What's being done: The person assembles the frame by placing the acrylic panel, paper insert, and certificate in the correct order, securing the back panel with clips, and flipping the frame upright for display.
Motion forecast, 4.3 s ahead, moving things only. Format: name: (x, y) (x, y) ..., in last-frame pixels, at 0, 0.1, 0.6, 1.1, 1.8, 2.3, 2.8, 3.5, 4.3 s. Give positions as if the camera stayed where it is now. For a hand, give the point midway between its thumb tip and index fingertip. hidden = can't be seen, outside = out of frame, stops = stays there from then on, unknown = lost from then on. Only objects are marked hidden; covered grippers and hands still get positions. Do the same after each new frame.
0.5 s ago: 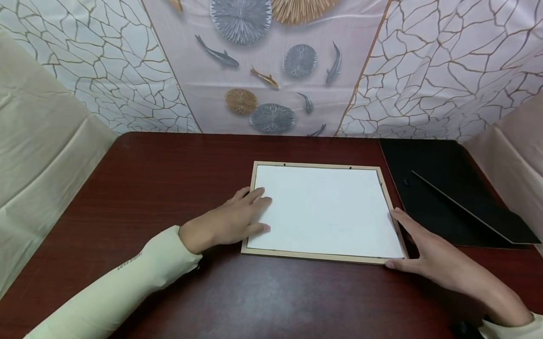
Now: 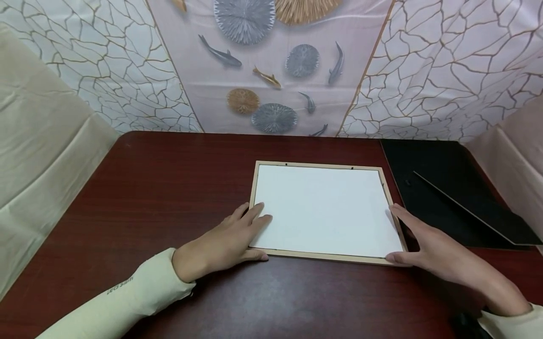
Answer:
light wooden picture frame: (323, 211) (324, 211) (322, 210) (318, 214) (317, 212) (308, 211) (307, 213) (300, 201) (296, 195)
white paper sheet: (323, 210) (322, 210) (321, 209) (316, 213) (314, 209) (303, 209) (304, 213) (296, 201) (288, 193)
left hand: (275, 234) (275, 234) (276, 244) (274, 232) (270, 208) (262, 222) (266, 234) (269, 238) (265, 231)
right hand: (391, 230) (391, 229) (384, 222) (380, 223) (379, 229) (372, 204) (360, 209) (346, 209) (363, 197)

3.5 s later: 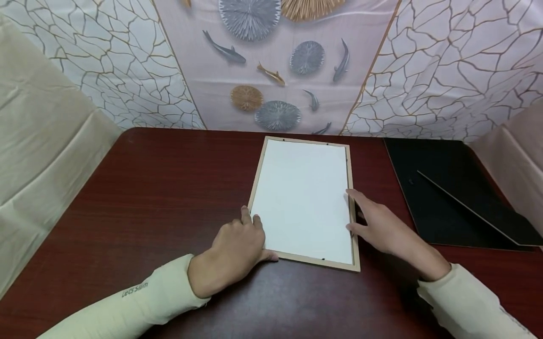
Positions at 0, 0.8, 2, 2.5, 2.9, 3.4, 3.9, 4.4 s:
white paper sheet: (303, 199) (295, 191) stops
black back panel with stand: (452, 192) (452, 192) hidden (451, 193) (449, 195) (448, 196) (436, 197) hidden
left hand: (271, 236) (268, 229) (256, 228) stops
right hand: (350, 208) (366, 196) unknown

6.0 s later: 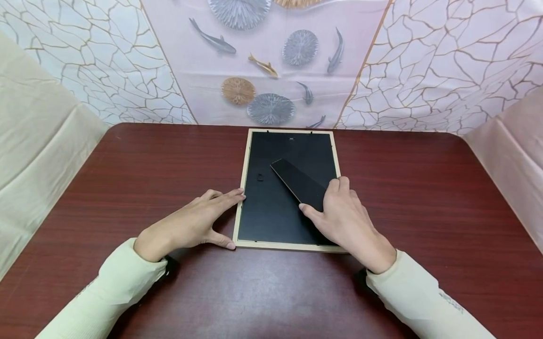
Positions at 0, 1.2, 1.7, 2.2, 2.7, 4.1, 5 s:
right hand: (322, 200) (332, 224) (333, 218) (330, 217) (329, 217) (336, 222) (343, 233)

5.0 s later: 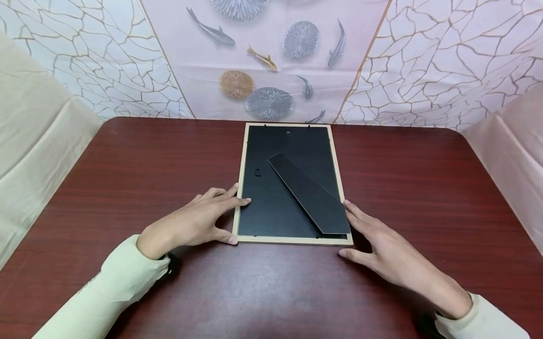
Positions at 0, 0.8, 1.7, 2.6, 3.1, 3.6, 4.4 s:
right hand: (343, 229) (344, 236) (338, 153) (335, 147) (334, 148) (333, 151) (327, 134)

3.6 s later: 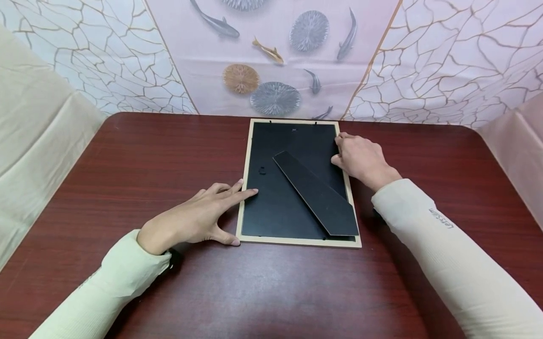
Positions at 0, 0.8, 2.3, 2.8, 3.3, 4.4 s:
right hand: (341, 149) (334, 131) (322, 131) (321, 133) (304, 127) (282, 125)

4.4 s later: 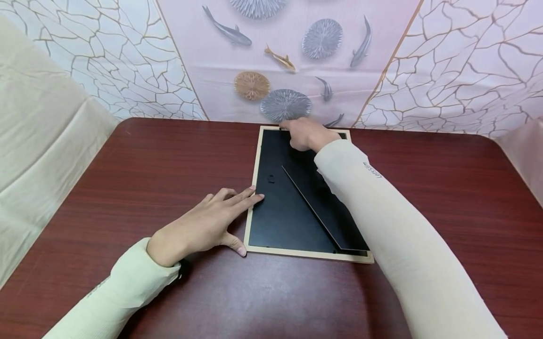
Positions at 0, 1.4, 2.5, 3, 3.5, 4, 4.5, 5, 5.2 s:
left hand: (261, 224) (256, 218) (263, 200) (263, 200) (263, 200) (262, 200) (261, 202) (263, 206) (263, 206)
right hand: (292, 132) (288, 138) (272, 150) (272, 150) (273, 151) (275, 152) (277, 166) (268, 212) (266, 215)

